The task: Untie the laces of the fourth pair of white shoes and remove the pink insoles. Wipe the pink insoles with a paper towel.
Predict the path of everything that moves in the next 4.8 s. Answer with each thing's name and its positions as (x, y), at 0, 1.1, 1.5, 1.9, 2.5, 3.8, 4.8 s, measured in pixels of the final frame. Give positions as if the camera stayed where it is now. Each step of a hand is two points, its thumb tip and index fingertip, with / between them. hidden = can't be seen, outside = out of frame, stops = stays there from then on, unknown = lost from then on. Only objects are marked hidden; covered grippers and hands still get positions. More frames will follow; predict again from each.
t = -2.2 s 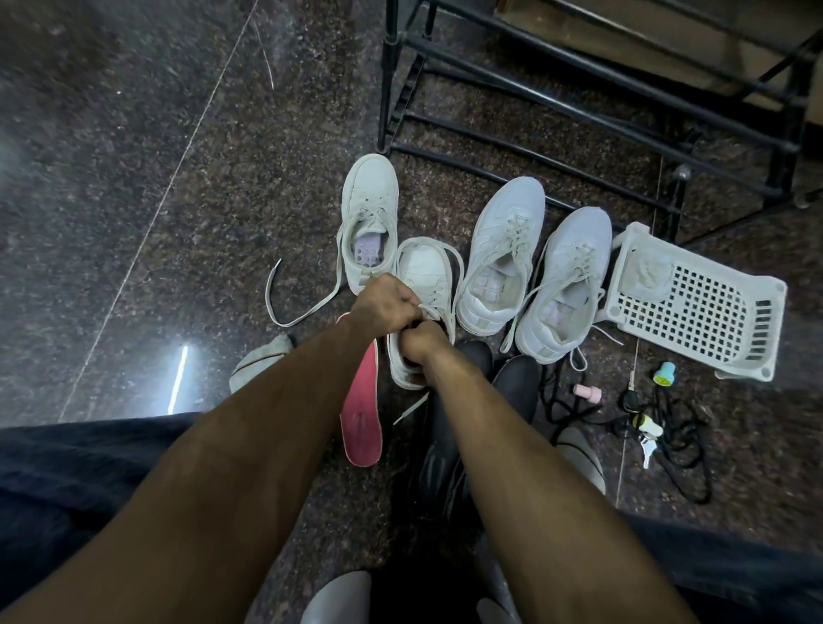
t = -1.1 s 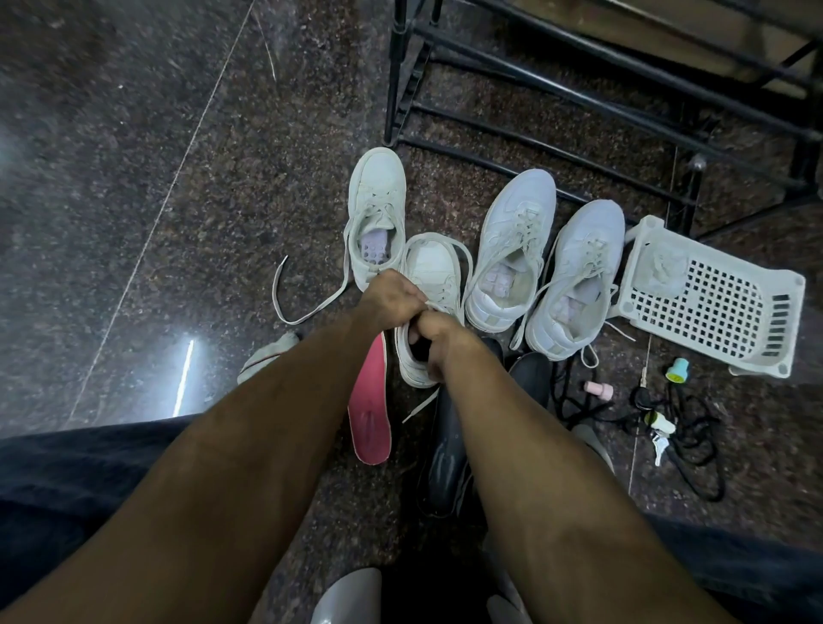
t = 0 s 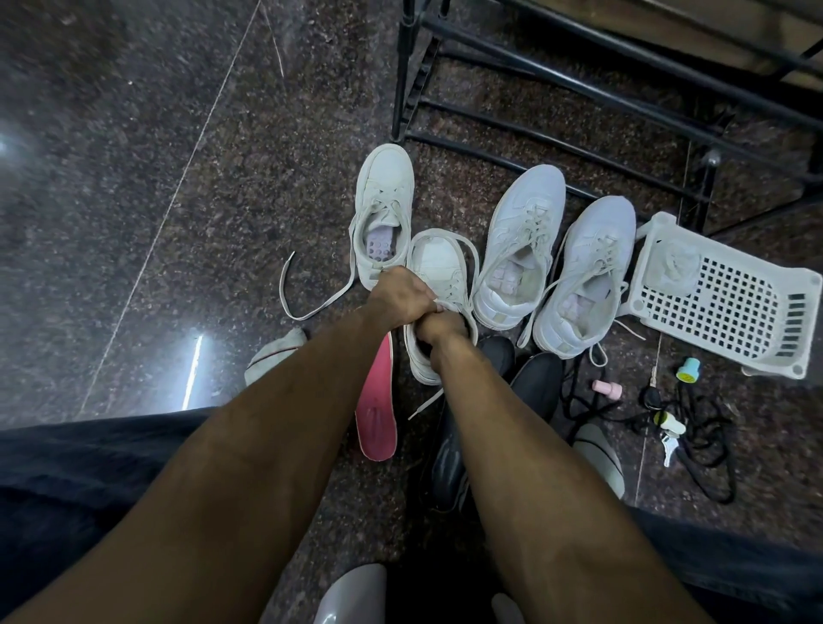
white sneaker: (442, 291) (441, 296) (441, 297) (443, 295) (440, 299) (447, 231) (447, 231)
pink insole: (377, 391) (377, 391) (377, 391) (377, 391) (377, 391) (378, 374) (382, 434)
pink insole: hidden hidden (438, 342) (467, 353) (470, 422) (424, 381) (426, 400)
left hand: (438, 308)/(433, 300) (441, 313)/(437, 306) (441, 319)/(441, 322) (449, 315)/(446, 319) (434, 347)/(416, 351) (380, 373)/(349, 352) (579, 342)/(589, 317)
right hand: (418, 318)/(413, 323) (435, 323)/(429, 327) (441, 326)/(446, 329) (471, 335)/(475, 334) (490, 437)/(504, 444) (426, 412)/(436, 414) (685, 288)/(676, 286)

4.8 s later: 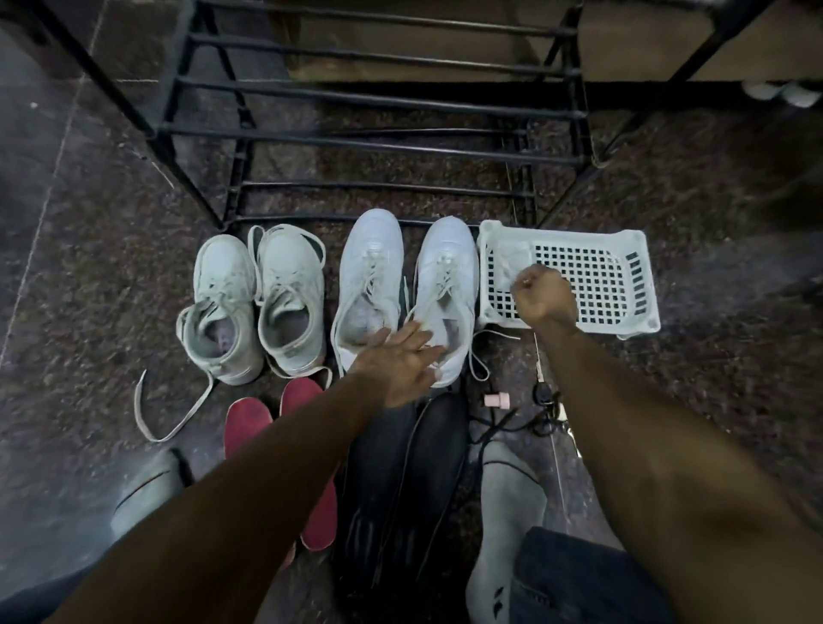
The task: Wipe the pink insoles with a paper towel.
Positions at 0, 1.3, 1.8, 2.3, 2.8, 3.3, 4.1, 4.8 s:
pink insole: (247, 427) (247, 427) (247, 427) (247, 427) (247, 427) (259, 474) (261, 426) (268, 439)
white paper towel: (517, 268) (331, 409) (306, 423) (308, 439) (303, 444) (328, 474) (250, 477) outside
left hand: (437, 370)/(445, 340) (321, 401)/(321, 401) (278, 409)/(272, 420) (306, 428)/(291, 422) (292, 441)/(295, 419) (243, 482)/(243, 484) (241, 453)/(257, 435) (189, 422)/(317, 439)
right hand: (521, 284)/(516, 284) (358, 399)/(349, 403) (350, 410)/(342, 413) (336, 405)/(327, 407) (314, 434)/(316, 433) (343, 465)/(332, 463) (270, 449)/(256, 446) (251, 588)/(234, 565)

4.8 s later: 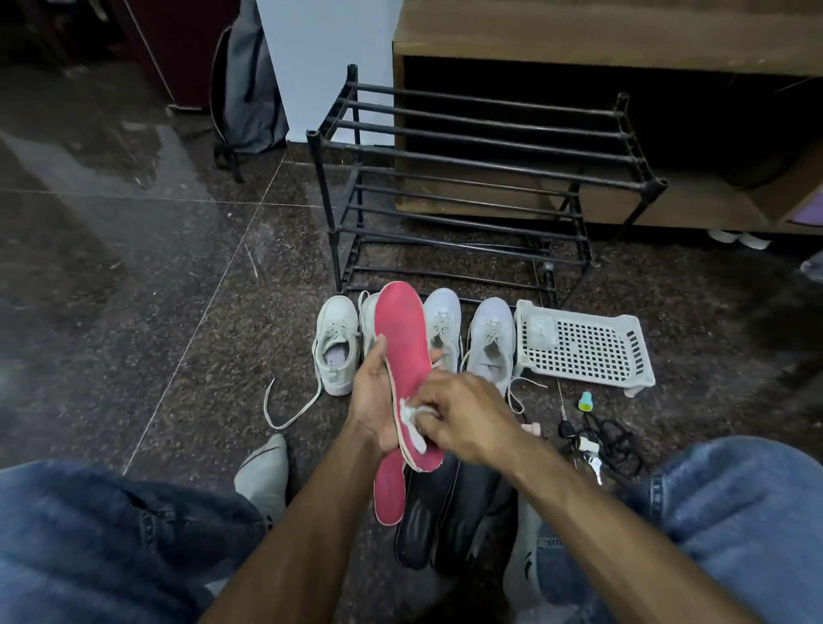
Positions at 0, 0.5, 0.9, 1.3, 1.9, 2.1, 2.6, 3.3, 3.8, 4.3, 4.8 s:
pink insole: (408, 371) (410, 355) (417, 343) (401, 316) (403, 344) (416, 333) (406, 329) (408, 332) (417, 328) (433, 343) (427, 331)
white paper towel: (413, 422) (409, 398) (421, 369) (422, 441) (408, 390) (412, 348) (416, 353) (412, 372) (422, 349) (427, 320) (415, 332)
left hand: (389, 338)/(443, 358) (391, 319)/(444, 331) (393, 307)/(449, 318) (366, 277)/(428, 289) (393, 314)/(447, 317) (406, 311)/(454, 324) (392, 311)/(442, 321) (396, 323)/(450, 332) (403, 331)/(451, 333) (412, 330)/(461, 330) (405, 325)/(456, 327)
right hand: (417, 409)/(404, 406) (409, 384)/(410, 394) (423, 355)/(422, 361) (426, 424)/(423, 428) (411, 405)/(397, 384) (413, 347)/(407, 341) (418, 353)/(411, 346) (414, 375)/(407, 373) (420, 349)/(413, 341) (428, 317)/(422, 310) (418, 330)/(415, 329)

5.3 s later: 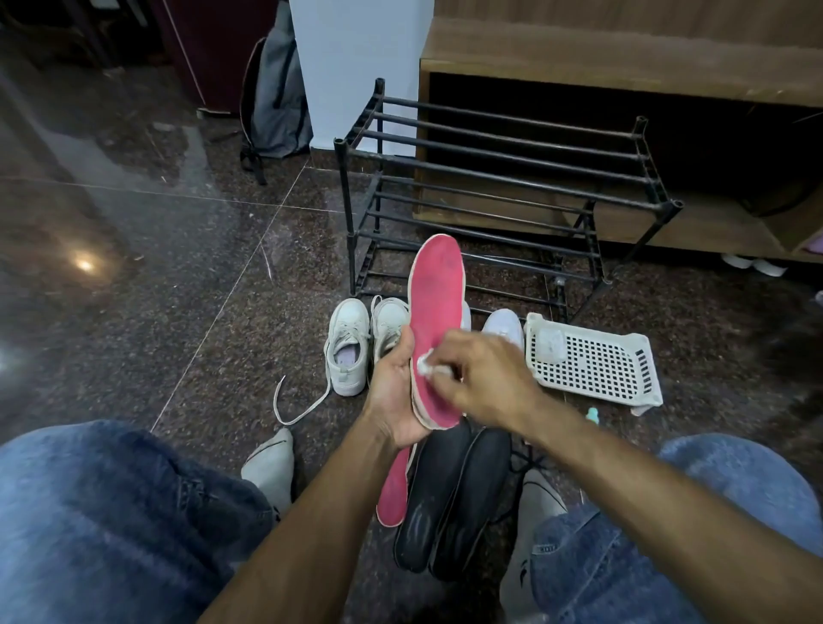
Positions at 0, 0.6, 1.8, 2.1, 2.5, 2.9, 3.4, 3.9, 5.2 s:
pink insole: (436, 327) (415, 309) (418, 310) (423, 319) (435, 353) (437, 382) (445, 402) (442, 414) (455, 398)
white paper towel: (427, 365) (430, 379) (425, 350) (410, 363) (434, 328) (428, 322) (447, 307) (438, 320) (433, 340)
left hand: (414, 327)/(464, 337) (397, 309)/(459, 329) (395, 312)/(455, 324) (398, 318)/(457, 333) (419, 316)/(454, 320) (406, 315)/(458, 327) (421, 336)/(472, 353) (423, 329)/(463, 345) (412, 311)/(467, 330)
right hand: (430, 363)/(424, 364) (431, 374)/(424, 369) (427, 350)/(425, 348) (411, 364)/(405, 362) (431, 331)/(432, 329) (428, 319)/(423, 316) (447, 303)/(443, 301) (439, 317)/(434, 313) (433, 345)/(428, 344)

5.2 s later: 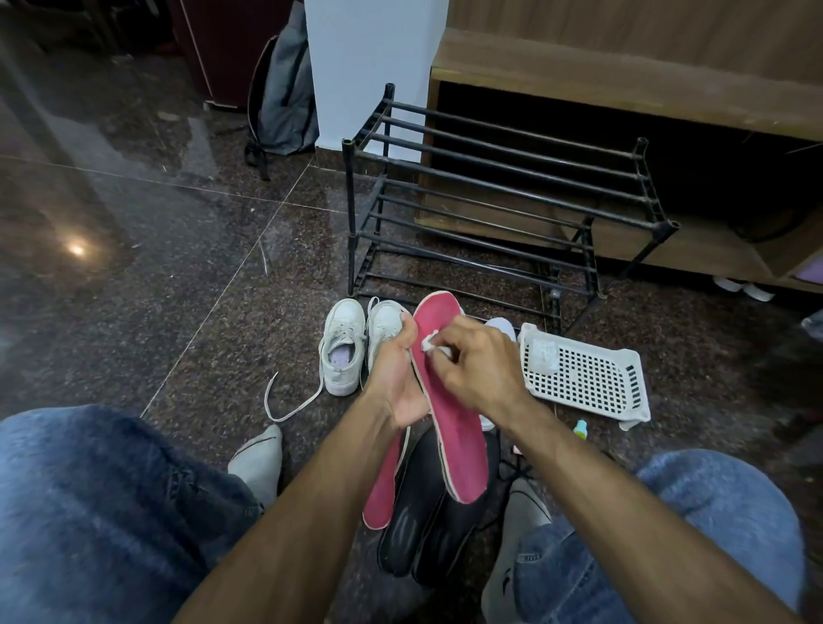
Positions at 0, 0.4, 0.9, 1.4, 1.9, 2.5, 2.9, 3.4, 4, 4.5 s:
pink insole: (450, 401) (440, 399) (422, 407) (402, 372) (398, 343) (393, 341) (392, 340) (409, 343) (398, 339) (388, 333)
white paper towel: (431, 344) (445, 340) (416, 380) (410, 398) (395, 369) (391, 383) (391, 374) (401, 353) (403, 373) hidden
left hand: (412, 314)/(465, 336) (406, 308)/(460, 331) (416, 336)/(447, 340) (386, 320)/(433, 324) (388, 322)/(434, 336) (391, 321)/(429, 337) (389, 327)/(430, 342) (399, 329)/(441, 337) (383, 323)/(432, 337) (369, 314)/(420, 341)
right hand: (431, 348)/(426, 346) (440, 335)/(445, 338) (417, 379)/(411, 379) (412, 405)/(407, 397) (397, 371)/(391, 370) (396, 381)/(388, 381) (394, 373)/(385, 371) (409, 350)/(398, 348) (406, 373)/(399, 369) (422, 431)/(420, 417)

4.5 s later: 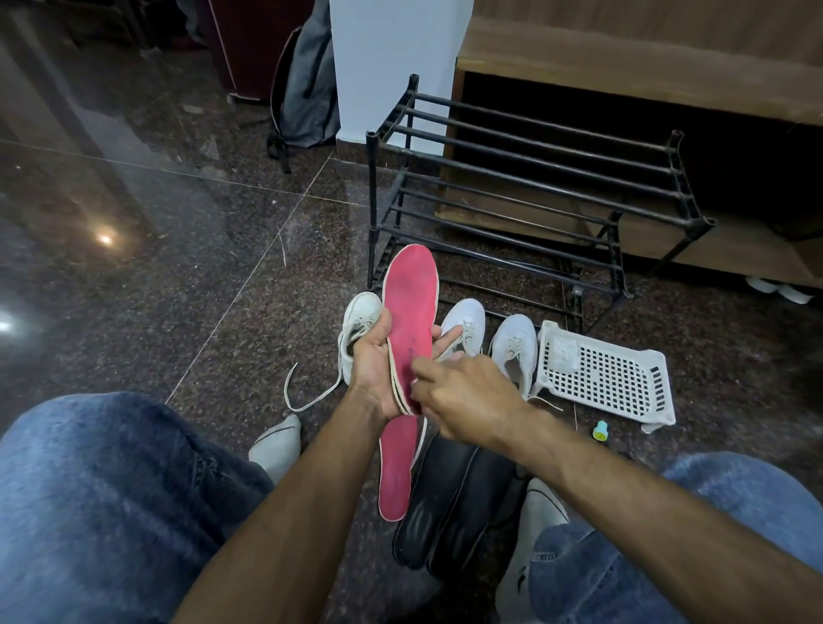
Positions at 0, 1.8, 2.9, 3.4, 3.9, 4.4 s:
pink insole: (411, 328) (339, 427) (344, 421) stops
pink insole: (397, 466) (397, 466) (409, 401) (428, 347) (441, 339) (442, 336)
white paper towel: hidden (432, 464) (421, 408) (415, 396) (418, 395) (434, 390)
left hand: (392, 309)/(442, 336) (341, 431)/(322, 433) (408, 391)/(431, 402) (414, 343)/(458, 356) (424, 335)/(471, 354) (428, 337)/(474, 349)
right hand: (443, 427)/(441, 413) (439, 463)/(431, 466) (420, 410)/(419, 408) (417, 397)/(410, 395) (426, 396)/(415, 393) (435, 383)/(425, 378)

